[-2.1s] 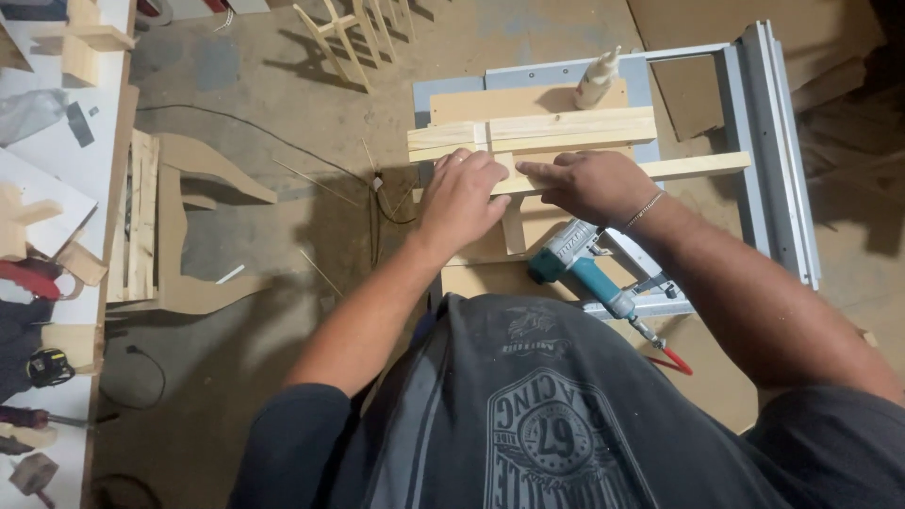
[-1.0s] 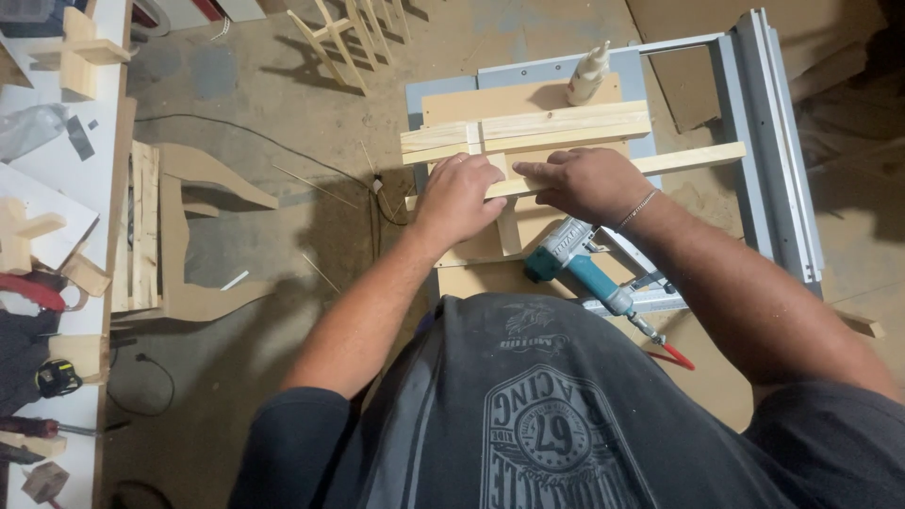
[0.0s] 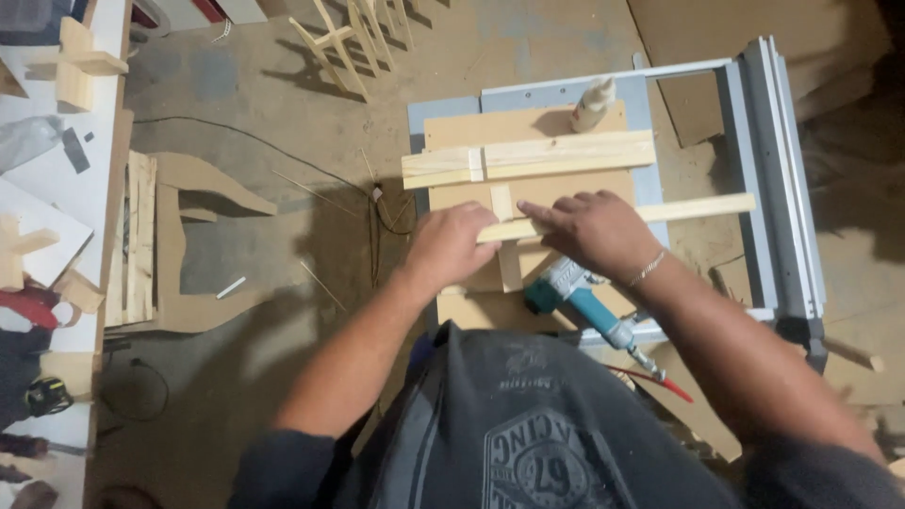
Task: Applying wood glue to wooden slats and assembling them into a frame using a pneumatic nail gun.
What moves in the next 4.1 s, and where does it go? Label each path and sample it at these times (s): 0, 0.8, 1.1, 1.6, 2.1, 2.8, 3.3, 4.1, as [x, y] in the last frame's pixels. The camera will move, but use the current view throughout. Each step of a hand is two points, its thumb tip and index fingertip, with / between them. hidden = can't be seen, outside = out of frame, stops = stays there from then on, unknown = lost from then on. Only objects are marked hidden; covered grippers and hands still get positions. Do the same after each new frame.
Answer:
wooden slat with cross-shaped brace: [520, 229] [528, 235] [529, 236] [534, 229] [531, 226] [507, 239] [508, 243] [510, 236]
teal pneumatic nail gun: [580, 294] [580, 294] [586, 291] [613, 283] [673, 353] [549, 269] [537, 270] [541, 265]
left hand: [493, 243]/[498, 232] [491, 245]/[490, 232] [491, 243]/[493, 237] [498, 242]/[501, 229] [507, 247]/[497, 239] [476, 235]/[473, 257] [490, 235]/[489, 256] [477, 235]/[481, 259]
right hand: [549, 239]/[524, 203] [619, 308]/[633, 322] [571, 312]/[605, 268] [590, 318]/[622, 270] [655, 405]/[670, 381] [521, 265]/[540, 310] [507, 264]/[528, 302] [509, 262]/[525, 302]

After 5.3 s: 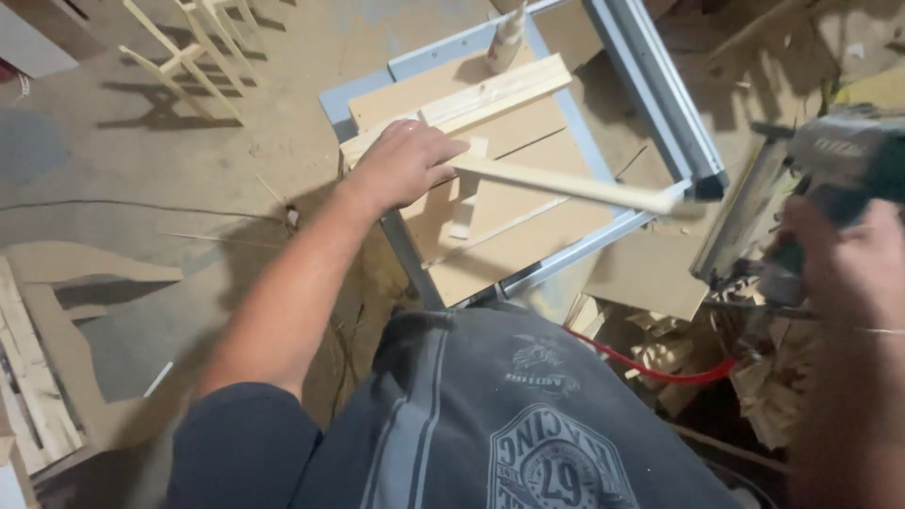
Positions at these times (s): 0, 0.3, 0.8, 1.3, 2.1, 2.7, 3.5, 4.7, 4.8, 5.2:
wooden slat with cross-shaped brace: [495, 170] [507, 191] [508, 231] [478, 196] [510, 168] [513, 182] [502, 183] stops
teal pneumatic nail gun: [817, 191] [698, 209] [599, 238] [586, 241] [705, 189] [632, 145] [613, 135] [609, 139] [609, 143] [712, 134]
left hand: [455, 173]/[456, 163] [469, 162]/[489, 141] [503, 216]/[476, 165] [519, 229]/[501, 237] [501, 175]/[508, 202] [508, 196]/[511, 211] [502, 194]/[495, 227] [495, 197]/[494, 226] [496, 195]/[501, 221] [494, 204]/[491, 217]
right hand: [786, 208]/[792, 228] [670, 230]/[681, 209] [582, 271]/[588, 262] [566, 268]/[578, 256] [681, 206]/[685, 230] [616, 180]/[622, 171] [599, 163]/[620, 185] [593, 169]/[628, 201] [589, 174]/[619, 196] [700, 158]/[694, 170]

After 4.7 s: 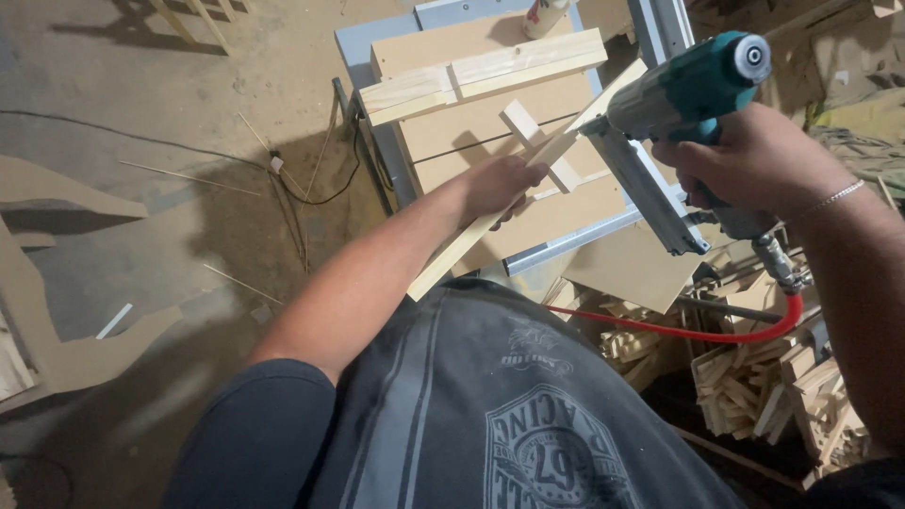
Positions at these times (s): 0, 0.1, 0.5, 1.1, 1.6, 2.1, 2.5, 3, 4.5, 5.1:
wooden slat with cross-shaped brace: [549, 151] [551, 151] [544, 149] [489, 65] [492, 84] [588, 80] [603, 77] [595, 131] [567, 184] [577, 163]
teal pneumatic nail gun: [679, 120] [678, 124] [783, 129] [594, 146] [575, 150] [691, 146] stops
left hand: [543, 166]/[535, 198] [545, 165]/[541, 194] [540, 174]/[529, 188] [482, 163]/[484, 153] [494, 176]/[493, 154] [583, 186]/[573, 209] [582, 173]/[561, 171] [573, 186]/[553, 143] [555, 224]/[537, 187] [561, 211]/[540, 168]
right hand: [657, 150]/[688, 188] [652, 154]/[679, 182] [776, 152]/[762, 164] [587, 178]/[587, 132] [562, 186]/[549, 155] [621, 154]/[631, 51] [654, 147]/[643, 121] [669, 148]/[675, 78] [649, 200]/[638, 129] [589, 196]/[586, 146]

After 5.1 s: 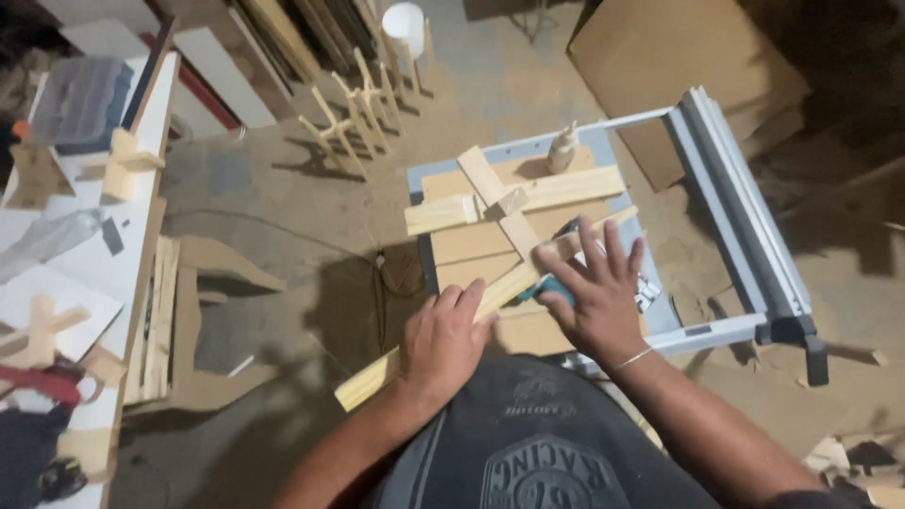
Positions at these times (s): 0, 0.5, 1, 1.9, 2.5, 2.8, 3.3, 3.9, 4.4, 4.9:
wooden slat with cross-shaped brace: [515, 280] [495, 225] [361, 194] [354, 255] [357, 264] [362, 250] [439, 249] [443, 258] [343, 281] [363, 290]
tapered notched wooden slat: [537, 206] [537, 206] [537, 206] [537, 206] [527, 220] [528, 217] [529, 215] [529, 215] [516, 220] [515, 214]
left hand: [496, 319]/[483, 281] [467, 297]/[451, 283] [385, 224]/[386, 232] [322, 253]/[375, 276] [346, 261]/[372, 277] [374, 260]/[376, 265] [449, 262]/[441, 277] [448, 275]/[442, 279] [337, 281]/[368, 305] [337, 287]/[380, 309]
right hand: [523, 309]/[518, 266] [701, 226]/[688, 243] [594, 279]/[591, 261] [618, 188]/[635, 190] [624, 208]/[624, 212] [616, 208]/[626, 210] [540, 284]/[509, 237] [551, 283]/[532, 235] [592, 214]/[595, 201] [533, 223]/[527, 210]

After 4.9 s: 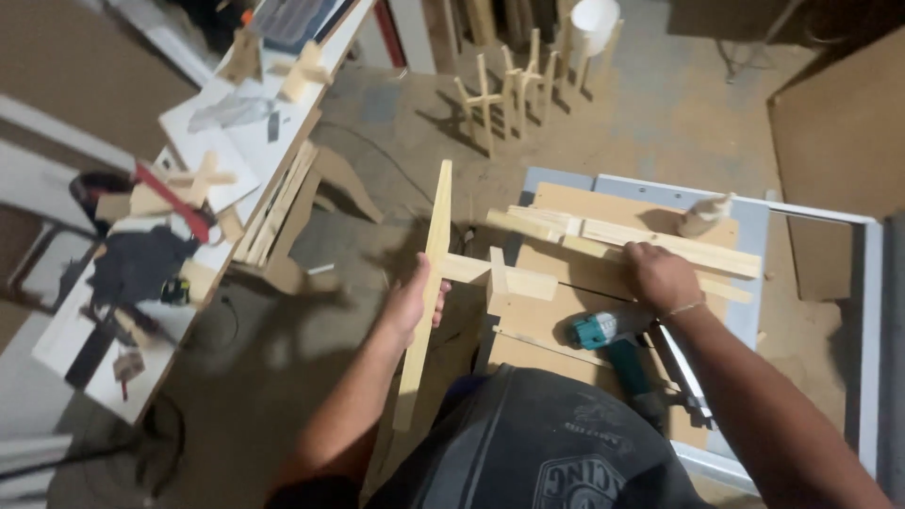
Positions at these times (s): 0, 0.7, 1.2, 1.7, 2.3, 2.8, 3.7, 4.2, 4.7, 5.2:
wooden slat with cross-shaped brace: [440, 264] [417, 208] [464, 162] [464, 171] [465, 175] [514, 233] [593, 247] [571, 335] [560, 336] [558, 347]
tapered notched wooden slat: [617, 254] [686, 217] [667, 220] [662, 231] [668, 222] [689, 212] [681, 227] [631, 226] [633, 230] [635, 239]
left hand: [419, 252]/[446, 288] [445, 227]/[437, 227] [492, 192]/[480, 201] [492, 199]/[485, 210] [490, 207]/[485, 220] [541, 254]/[528, 268] [548, 288]/[545, 284] [593, 256]/[569, 270] [603, 254]/[611, 252] [597, 262]/[607, 273]
right hand: [631, 271]/[631, 256] [664, 267]/[662, 259] [656, 245]/[681, 184] [651, 252]/[680, 185] [645, 251]/[671, 187] [631, 241]/[669, 215] [638, 242]/[643, 210] [606, 261]/[616, 225] [629, 263]/[627, 228] [632, 271]/[624, 222]

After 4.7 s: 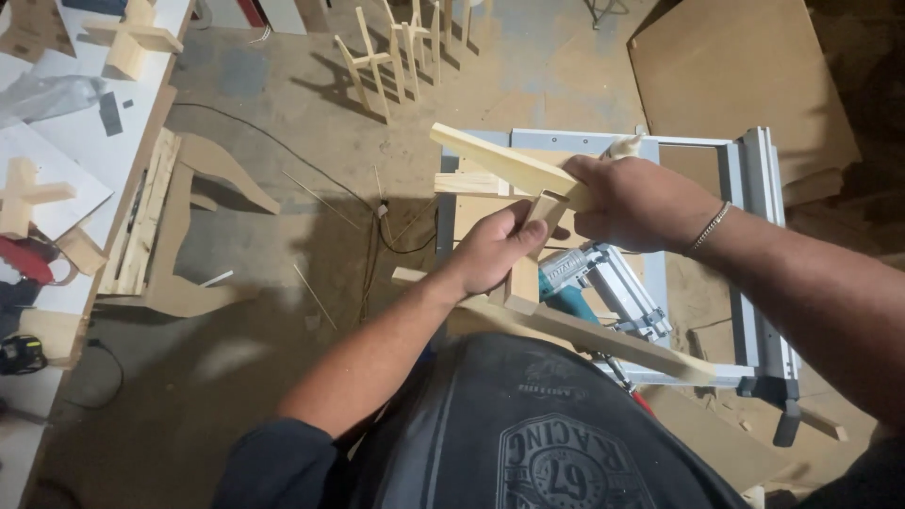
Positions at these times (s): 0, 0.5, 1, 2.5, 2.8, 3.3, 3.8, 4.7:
wooden slat with cross-shaped brace: [526, 308] [530, 321] [518, 304] [511, 297] [506, 295] [420, 219] [429, 141] [511, 217]
tapered notched wooden slat: [580, 191] [583, 199] [571, 196] [567, 193] [561, 191] [561, 246] [590, 253] [582, 183]
left hand: [558, 220]/[556, 214] [554, 230]/[560, 237] [547, 223]/[545, 233] [550, 212]/[543, 217] [542, 209]/[533, 210] [560, 213]/[535, 215] [566, 232]/[569, 235] [442, 231]/[429, 224]
right hand: [578, 223]/[568, 188] [582, 231]/[564, 183] [570, 226]/[565, 188] [562, 219]/[552, 180] [554, 218]/[562, 183] [582, 229]/[579, 177] [583, 219]/[589, 217] [560, 199]/[552, 173]

